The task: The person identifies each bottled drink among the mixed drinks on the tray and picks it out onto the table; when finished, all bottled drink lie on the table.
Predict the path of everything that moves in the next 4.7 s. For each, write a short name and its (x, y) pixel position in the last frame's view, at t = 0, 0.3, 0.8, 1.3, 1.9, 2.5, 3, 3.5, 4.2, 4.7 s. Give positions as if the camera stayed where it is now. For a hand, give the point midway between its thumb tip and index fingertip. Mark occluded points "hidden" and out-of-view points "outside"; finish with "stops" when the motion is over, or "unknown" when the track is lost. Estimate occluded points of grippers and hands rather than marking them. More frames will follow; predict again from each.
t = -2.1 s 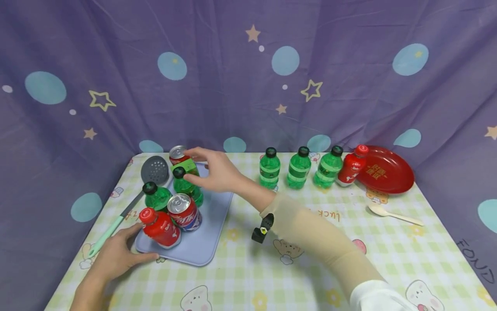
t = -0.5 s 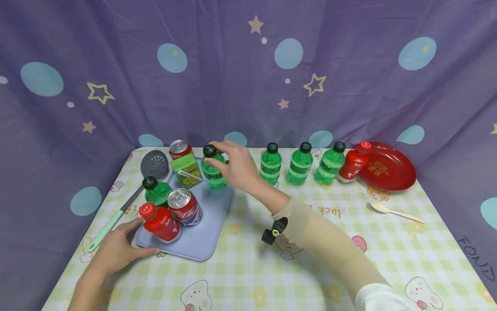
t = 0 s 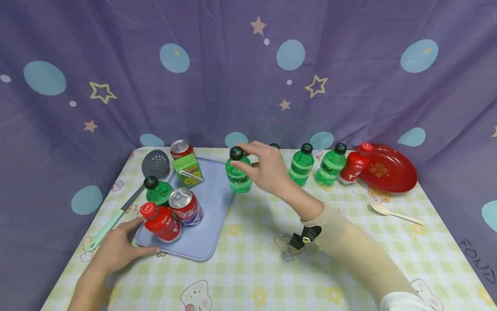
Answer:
green soda bottle with black cap: (238, 172) (256, 178) (274, 183) (276, 189) (273, 191) stops
right hand: (227, 157) (246, 162) (267, 168) (267, 173) (266, 176) (264, 174) (240, 160) (195, 174) (145, 209) (142, 214)

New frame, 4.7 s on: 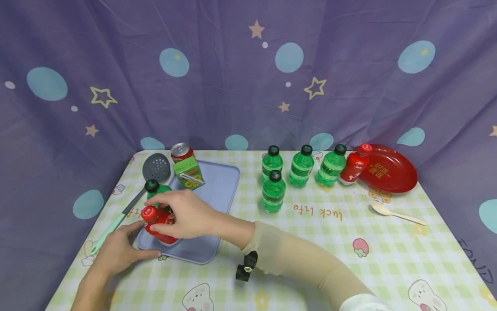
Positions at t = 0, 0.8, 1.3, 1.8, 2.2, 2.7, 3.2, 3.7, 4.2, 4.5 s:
red drink bottle with red cap: (161, 225) (162, 233) (179, 228) (218, 206) (257, 191) (291, 186) (307, 183) (311, 184) (308, 187) (307, 188)
right hand: (143, 217) (140, 222) (156, 213) (202, 190) (246, 174) (285, 167) (304, 164) (308, 167) (305, 171) (304, 173)

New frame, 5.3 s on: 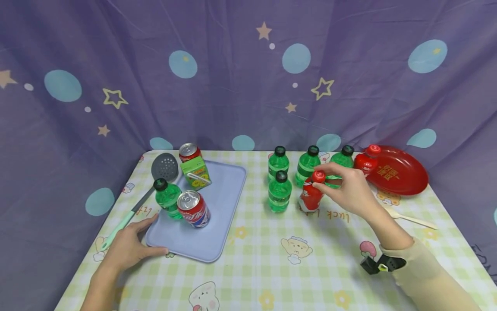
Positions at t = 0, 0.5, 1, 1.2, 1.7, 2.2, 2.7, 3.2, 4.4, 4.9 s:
green soda bottle with black cap: (169, 200) (169, 200) (169, 200) (169, 200) (169, 200) (169, 200) (169, 200) (169, 200) (168, 197) (171, 178)
right hand: (309, 179) (307, 178) (286, 161) (267, 157) (211, 163) (168, 178) (157, 185) (157, 187) (154, 191) (158, 172)

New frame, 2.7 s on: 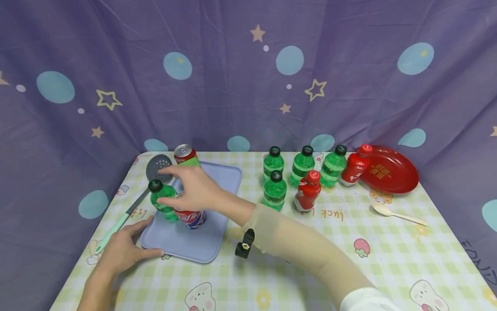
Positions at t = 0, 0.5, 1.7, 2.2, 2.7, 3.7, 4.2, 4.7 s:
green soda bottle with black cap: (164, 200) (164, 200) (163, 199) (165, 179) (196, 142) (322, 112) (345, 124) (358, 138)
right hand: (153, 186) (152, 188) (149, 192) (153, 173) (180, 136) (315, 102) (343, 112) (356, 128)

